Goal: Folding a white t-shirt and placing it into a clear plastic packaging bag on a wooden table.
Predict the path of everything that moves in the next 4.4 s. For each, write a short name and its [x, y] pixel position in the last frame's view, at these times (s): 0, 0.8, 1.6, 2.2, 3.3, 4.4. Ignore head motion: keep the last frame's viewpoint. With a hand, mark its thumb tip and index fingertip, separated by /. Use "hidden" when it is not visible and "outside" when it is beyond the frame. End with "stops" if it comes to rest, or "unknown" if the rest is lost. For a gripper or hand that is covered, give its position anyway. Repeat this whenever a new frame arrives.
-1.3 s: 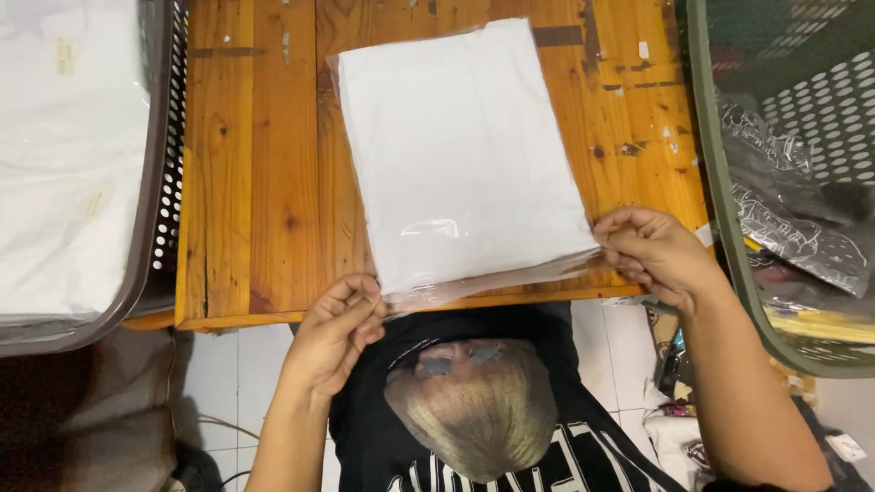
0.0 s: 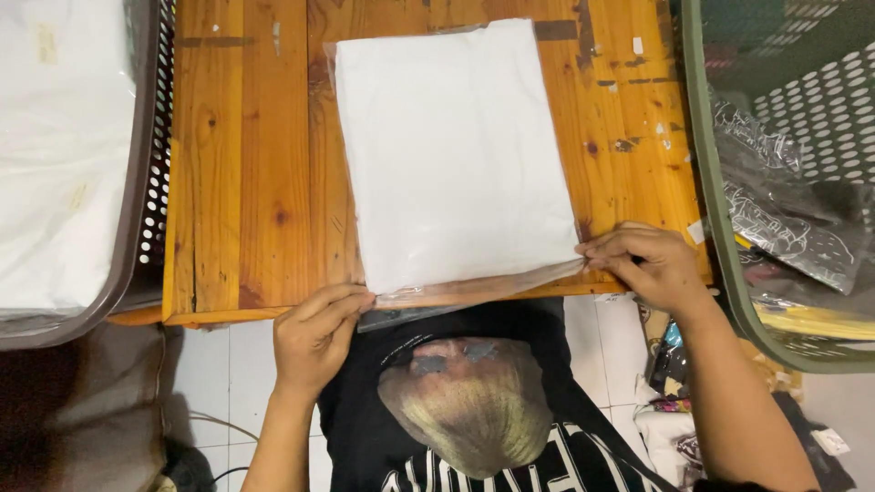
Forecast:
folded white t-shirt in clear plastic bag: [455, 159] [454, 157] [453, 161] [449, 156] [445, 171] [286, 165]
left hand: [361, 302]/[375, 300] [358, 287]/[362, 293] [411, 293]/[401, 255] [395, 240]/[369, 182] [380, 203]/[372, 191] [276, 207]/[214, 150]
right hand: [588, 258]/[586, 261] [585, 242]/[591, 251] [575, 218]/[577, 192] [622, 170]/[576, 138] [428, 272]/[412, 227] [364, 151]/[350, 101]

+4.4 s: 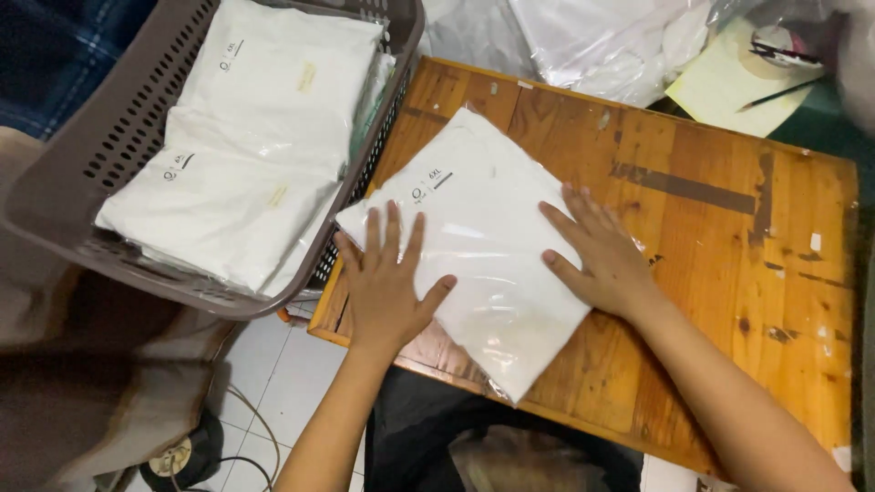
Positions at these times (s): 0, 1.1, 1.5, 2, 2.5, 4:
folded white t-shirt in clear plastic bag: [474, 249] [526, 250] [523, 212] stops
left hand: [461, 284]/[426, 219] [490, 199]/[459, 142] [503, 210]/[484, 136] [552, 299]/[492, 215] [542, 282]/[481, 195] [571, 327]/[556, 243]
right hand: [542, 260]/[542, 212] [545, 150]/[527, 120] [565, 138]/[552, 97] [559, 236]/[556, 196] [561, 225]/[552, 188] [565, 280]/[570, 226]

